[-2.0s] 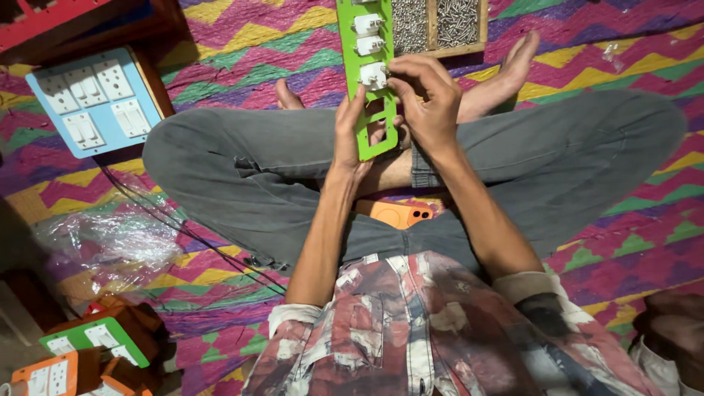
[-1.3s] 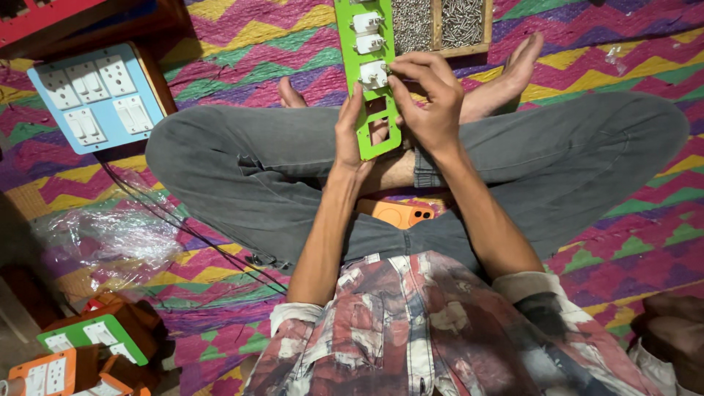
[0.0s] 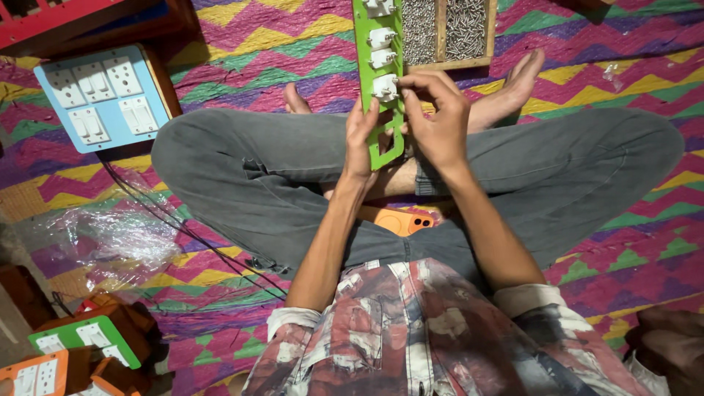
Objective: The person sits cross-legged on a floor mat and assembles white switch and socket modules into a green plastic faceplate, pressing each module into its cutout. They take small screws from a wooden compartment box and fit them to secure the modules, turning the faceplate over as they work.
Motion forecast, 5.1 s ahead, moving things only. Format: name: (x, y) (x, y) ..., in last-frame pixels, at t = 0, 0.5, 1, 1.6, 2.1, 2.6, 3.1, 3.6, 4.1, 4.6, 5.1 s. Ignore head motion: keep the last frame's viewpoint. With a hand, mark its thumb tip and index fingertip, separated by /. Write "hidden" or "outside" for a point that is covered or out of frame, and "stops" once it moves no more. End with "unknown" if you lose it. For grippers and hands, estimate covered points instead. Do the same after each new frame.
green plastic faceplate: (382, 73) (384, 69) (378, 68) (373, 61) (369, 73) (368, 71) (371, 71) stops
left hand: (376, 101)/(389, 86) (380, 98)/(390, 80) (374, 97)/(383, 82) (370, 91)/(388, 80) (361, 96)/(387, 88) (363, 95)/(384, 81) (365, 95)/(383, 87) (363, 95)/(386, 89) (349, 96)/(385, 88) stops
right hand: (406, 91)/(403, 77) (405, 87)/(409, 76) (432, 28)/(439, 7) (401, 53)/(401, 42) (407, 36)/(413, 31) (403, 81)/(405, 70) (396, 81)/(397, 70) (395, 84)/(399, 73) (392, 101)/(397, 71) (393, 99)/(399, 78) (396, 103)/(404, 83)

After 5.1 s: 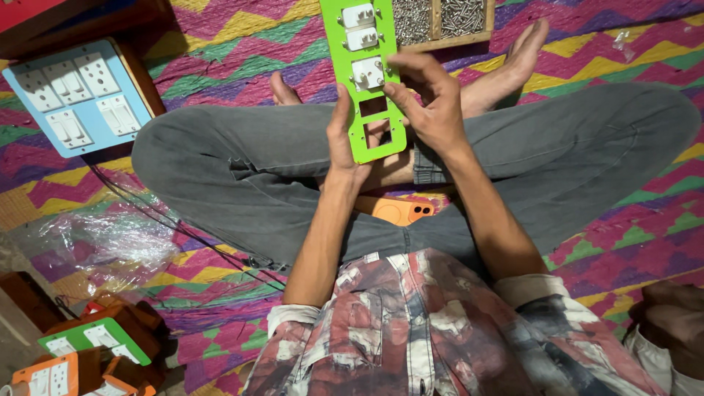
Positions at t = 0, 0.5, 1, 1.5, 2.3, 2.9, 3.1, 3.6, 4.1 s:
left hand: (338, 89)/(378, 74) (337, 88)/(379, 75) (347, 86)/(387, 79) (346, 84)/(385, 80) (350, 83)/(385, 78) (352, 83)/(386, 77) stops
right hand: (390, 92)/(398, 69) (386, 89)/(389, 66) (390, 75)/(400, 62) (398, 74)/(398, 63) (399, 73)/(413, 59) (396, 72)/(421, 46) (396, 73)/(415, 47) (392, 72)/(424, 30) (393, 74)/(409, 49)

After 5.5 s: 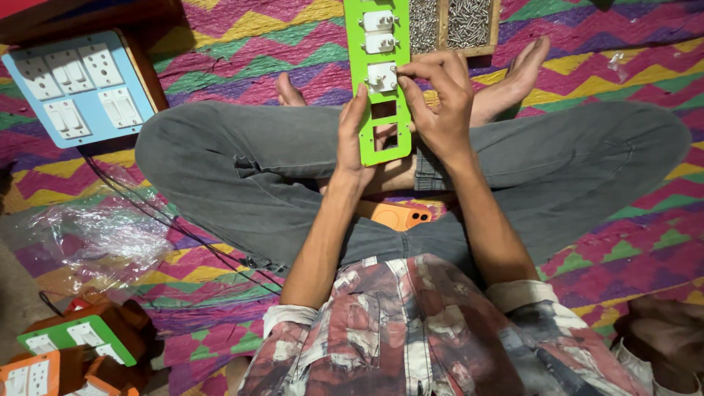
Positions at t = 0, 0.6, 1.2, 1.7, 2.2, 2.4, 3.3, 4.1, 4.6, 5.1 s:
green plastic faceplate: (380, 65) (374, 65) (382, 44) (375, 23) (359, 32) (365, 39) (359, 49) (440, 140) (436, 139) (433, 131)
left hand: (359, 87)/(389, 82) (355, 88)/(389, 83) (371, 81)/(379, 64) (354, 72)/(367, 52) (356, 68)/(368, 55) (359, 75)/(369, 60) (360, 77)/(363, 64) (420, 163)/(447, 133) (407, 163)/(408, 111) (402, 145)/(408, 121)
right hand: (403, 80)/(406, 69) (425, 29)/(435, 3) (404, 52)/(398, 37) (406, 45)/(401, 33) (410, 36)/(389, 34) (388, 72)/(388, 43) (428, 35)/(424, 26) (476, 22)/(476, 11) unknown

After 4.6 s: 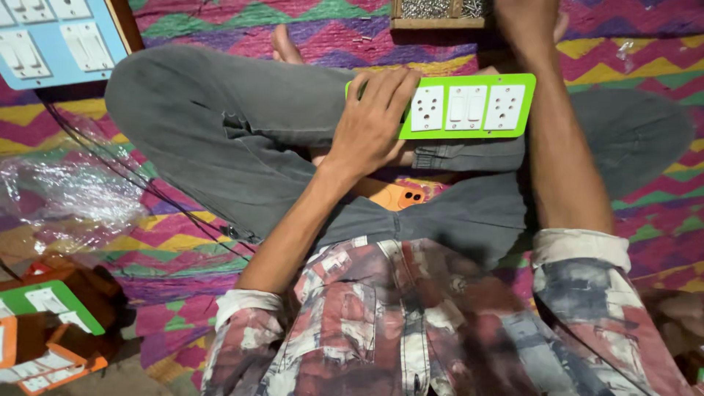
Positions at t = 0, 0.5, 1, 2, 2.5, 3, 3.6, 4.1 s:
green plastic faceplate: (440, 108) (437, 99) (439, 91) (436, 96) (436, 97) (381, 27) (333, 53) (337, 24)
small metal screw: hidden hidden (458, 66) (427, 87) hidden hidden hidden hidden
left hand: (406, 132)/(414, 74) (403, 112)/(412, 86) (408, 108)/(416, 77) (407, 116)/(416, 84) (411, 119)/(429, 80) (393, 84)/(368, 28) (302, 59)/(348, 38) (321, 38)/(355, 17)

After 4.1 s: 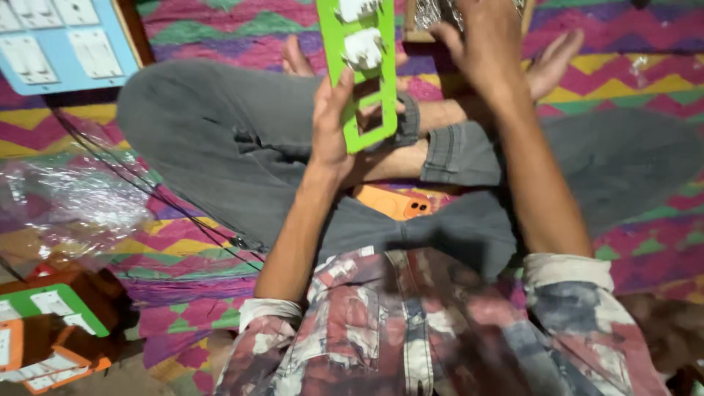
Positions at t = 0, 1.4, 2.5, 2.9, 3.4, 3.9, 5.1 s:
green plastic faceplate: (359, 49) (375, 28) (377, 27) (382, 29) (385, 36) (385, 36) (377, 38)
left hand: (343, 65)/(376, 41) (361, 71)/(391, 53) (344, 60)/(390, 56) (348, 61)/(393, 61) (346, 65)/(397, 63) (346, 67)/(394, 64) (335, 72)/(385, 61)
right hand: (442, 22)/(457, 4) (446, 14)/(445, 10) (410, 64)/(416, 49) (402, 60)/(410, 45) (406, 61)/(417, 49) (408, 66)/(414, 50) (397, 88)/(417, 49)

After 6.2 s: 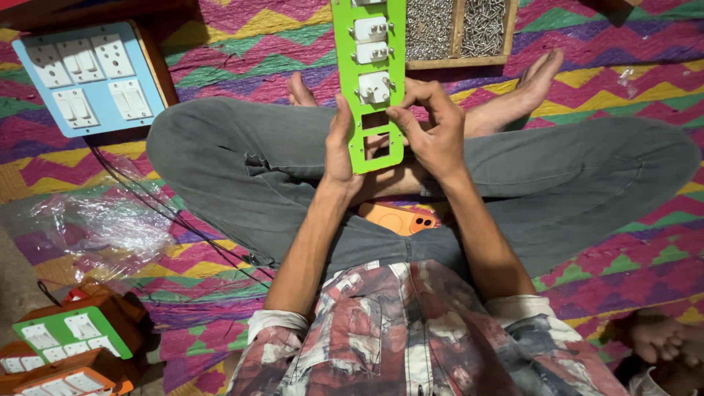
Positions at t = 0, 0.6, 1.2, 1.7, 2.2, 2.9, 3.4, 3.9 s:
green plastic faceplate: (371, 69) (372, 71) (375, 71) (409, 68) (403, 61) (376, 109) (375, 100) (379, 97)
left hand: (334, 98)/(379, 88) (337, 99)/(384, 91) (339, 99)/(386, 92) (365, 126)/(383, 85) (390, 129)/(357, 70) (405, 125)/(408, 113) (404, 112)/(410, 104) (407, 110)/(412, 101)
right hand: (390, 107)/(403, 95) (392, 110)/(400, 85) (393, 108)/(407, 89) (406, 128)/(412, 78) (410, 120)/(415, 83) outside unknown

